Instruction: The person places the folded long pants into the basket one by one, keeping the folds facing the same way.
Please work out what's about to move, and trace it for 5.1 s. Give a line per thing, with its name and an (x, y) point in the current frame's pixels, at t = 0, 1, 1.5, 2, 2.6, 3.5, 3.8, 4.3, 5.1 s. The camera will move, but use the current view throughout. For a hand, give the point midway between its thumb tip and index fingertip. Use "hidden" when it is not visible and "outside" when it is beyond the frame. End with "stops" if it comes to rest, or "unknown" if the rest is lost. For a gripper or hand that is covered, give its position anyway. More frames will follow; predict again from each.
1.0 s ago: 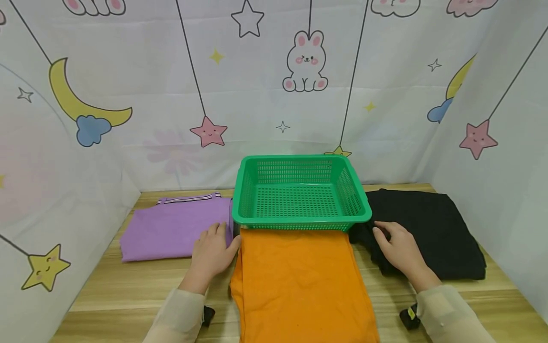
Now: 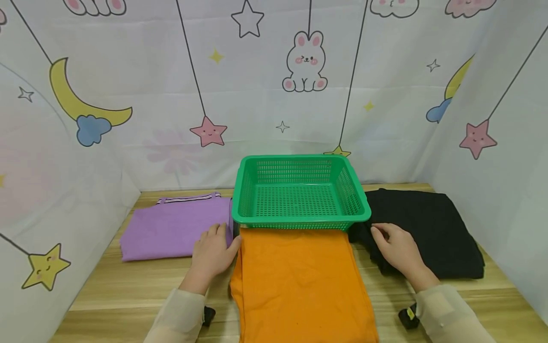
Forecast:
left hand: (229, 228) (229, 229) (228, 230) (229, 232) (229, 235) (229, 237) (229, 238) (230, 241) (234, 247)
right hand: (366, 226) (363, 226) (361, 227) (357, 228) (354, 233) (347, 242) (346, 243) stops

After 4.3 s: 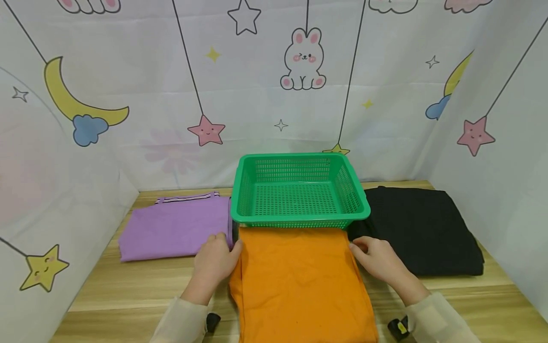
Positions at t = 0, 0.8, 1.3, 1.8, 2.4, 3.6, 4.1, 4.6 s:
left hand: (229, 240) (233, 246) (236, 250) (240, 253) (243, 255) (253, 249) (254, 250) (258, 253)
right hand: (344, 243) (342, 244) (342, 244) (339, 245) (342, 242) (342, 245) (339, 247) (332, 250)

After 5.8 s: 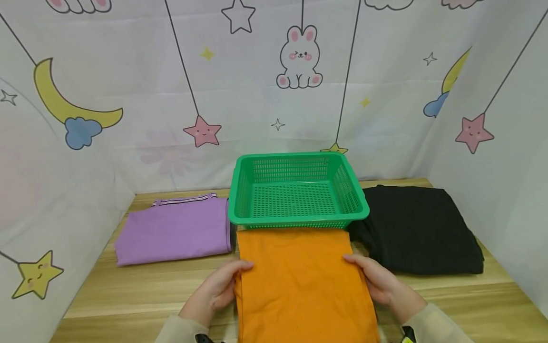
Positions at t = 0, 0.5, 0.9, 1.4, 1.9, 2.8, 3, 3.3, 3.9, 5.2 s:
right hand: (332, 258) (331, 262) (332, 264) (332, 265) (334, 267) (335, 266) (335, 266) (337, 266) (341, 265) (344, 262)

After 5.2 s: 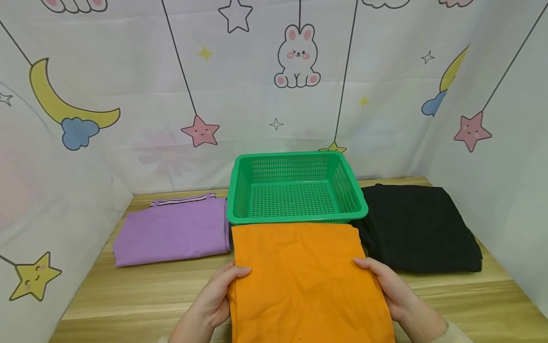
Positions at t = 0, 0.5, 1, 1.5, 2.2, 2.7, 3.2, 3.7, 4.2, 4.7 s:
folded orange pants: (306, 285) (307, 284) (307, 282) (306, 280) (305, 278) (304, 275) (302, 273) stops
left hand: (250, 262) (250, 261) (249, 261) (248, 258) (247, 255) (245, 254) (244, 251) stops
right hand: (343, 261) (344, 260) (347, 259) (346, 257) (347, 254) (347, 252) (345, 250) stops

